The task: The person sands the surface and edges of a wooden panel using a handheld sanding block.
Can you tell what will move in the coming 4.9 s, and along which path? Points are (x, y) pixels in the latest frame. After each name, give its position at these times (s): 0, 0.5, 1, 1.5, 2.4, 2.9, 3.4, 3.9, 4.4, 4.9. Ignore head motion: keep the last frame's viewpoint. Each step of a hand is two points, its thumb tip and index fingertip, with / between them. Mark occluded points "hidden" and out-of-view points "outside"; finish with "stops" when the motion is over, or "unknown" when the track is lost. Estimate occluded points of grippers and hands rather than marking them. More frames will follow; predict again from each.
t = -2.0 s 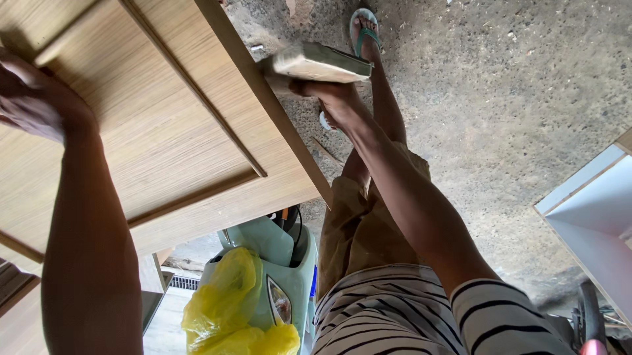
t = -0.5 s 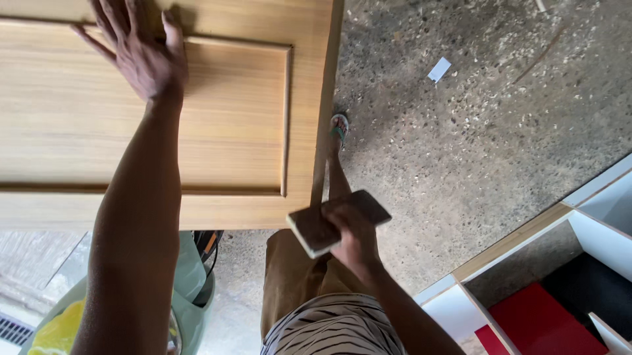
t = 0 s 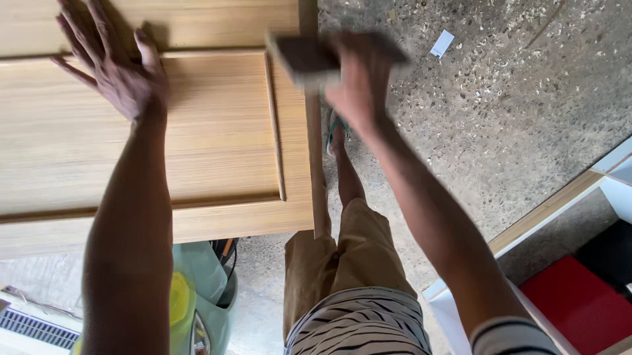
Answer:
rectangular sanding block: (334, 56) (338, 117) (343, 172) (347, 224) (335, 122) (351, 271) (344, 109) (345, 32) (344, 40) (355, 266)
left hand: (142, 24)/outside (147, 29)/outside (141, 21)/outside (146, 22)/outside (138, 25)/(109, 7) (143, 21)/outside (136, 20)/outside (151, 27)/outside (149, 25)/outside (153, 39)/outside

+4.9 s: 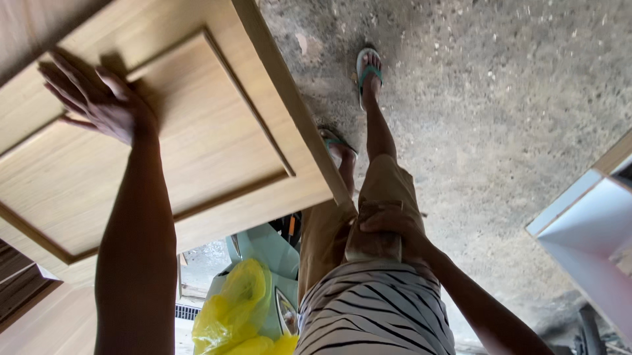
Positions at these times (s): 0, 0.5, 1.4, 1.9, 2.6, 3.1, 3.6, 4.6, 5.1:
rectangular sanding block: (377, 233) (330, 147) (314, 168) (271, 87) (314, 177) (261, 58) (285, 106) (326, 189) (279, 106)
left hand: (102, 76)/(53, 58) (99, 79)/(51, 65) (89, 72)/(43, 62) (93, 74)/(48, 62) (89, 73)/(45, 62) (96, 81)/(52, 69) (103, 79)/(58, 63) (90, 77)/(45, 64) (96, 80)/(54, 69)
right hand: (367, 219)/(378, 222) (309, 134)/(339, 86) (297, 176)/(319, 126) (263, 90)/(268, 11) (307, 183)/(302, 171) (260, 84)/(262, 18) unknown

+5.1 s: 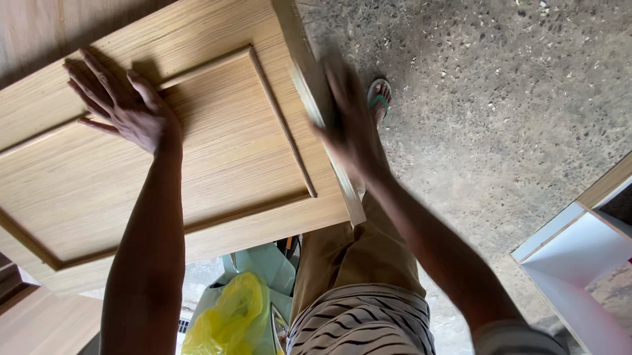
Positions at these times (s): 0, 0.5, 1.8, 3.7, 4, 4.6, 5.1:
rectangular sanding block: (324, 118) (307, 57) (300, 66) hidden (336, 195) (347, 251) (510, 246)
left hand: (129, 73)/(82, 57) (131, 78)/(86, 57) (128, 80)/(82, 63) (134, 81)/(88, 65) (132, 74)/(84, 62) (127, 81)/(74, 65) (330, 183)/(307, 178)
right hand: (305, 111)/(328, 57) (269, 26)/(288, 28) (284, 96)/(305, 30) unknown

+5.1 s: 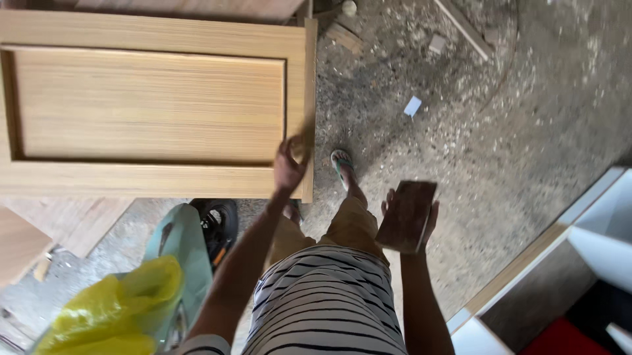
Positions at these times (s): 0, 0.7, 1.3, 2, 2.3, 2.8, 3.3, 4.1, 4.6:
rectangular sanding block: (407, 216) (347, 91) (309, 133) (314, 111) (308, 93) (305, 91) (312, 59) (308, 125) (307, 129)
thin wood veneer edging strip: (310, 106) (310, 106) (318, 106) (320, 94) (320, 100) (317, 111) (319, 110) (317, 97) (317, 106)
left hand: (310, 149)/(296, 142) (325, 168)/(327, 172) (316, 196)/(317, 202) (315, 195)/(318, 197) (317, 195)/(319, 201) (317, 195)/(317, 200) (317, 194)/(318, 198) (319, 194)/(313, 197) (320, 200)/(314, 199)
right hand: (433, 199)/(408, 186) (362, 127)/(354, 90) (335, 132)/(318, 129) (337, 123)/(328, 96) (332, 125)/(314, 92) (332, 117)/(315, 98) (331, 100)/(311, 67) (334, 140)/(319, 124) (333, 133)/(312, 122)

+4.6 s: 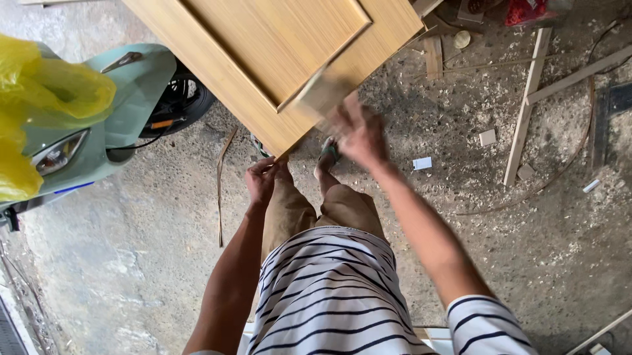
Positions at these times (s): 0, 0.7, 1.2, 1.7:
rectangular sanding block: (326, 99) (428, 36) (441, 23) (447, 208)
thin wood veneer edging strip: (355, 89) (359, 92) (331, 166) (444, 100)
left hand: (281, 164)/(277, 158) (287, 168)/(283, 165) (276, 194)/(274, 191) (331, 102)/(327, 106)
right hand: (343, 125)/(336, 98) (399, 84)/(420, 37) (419, 71)/(458, 35) (422, 215)/(446, 213)

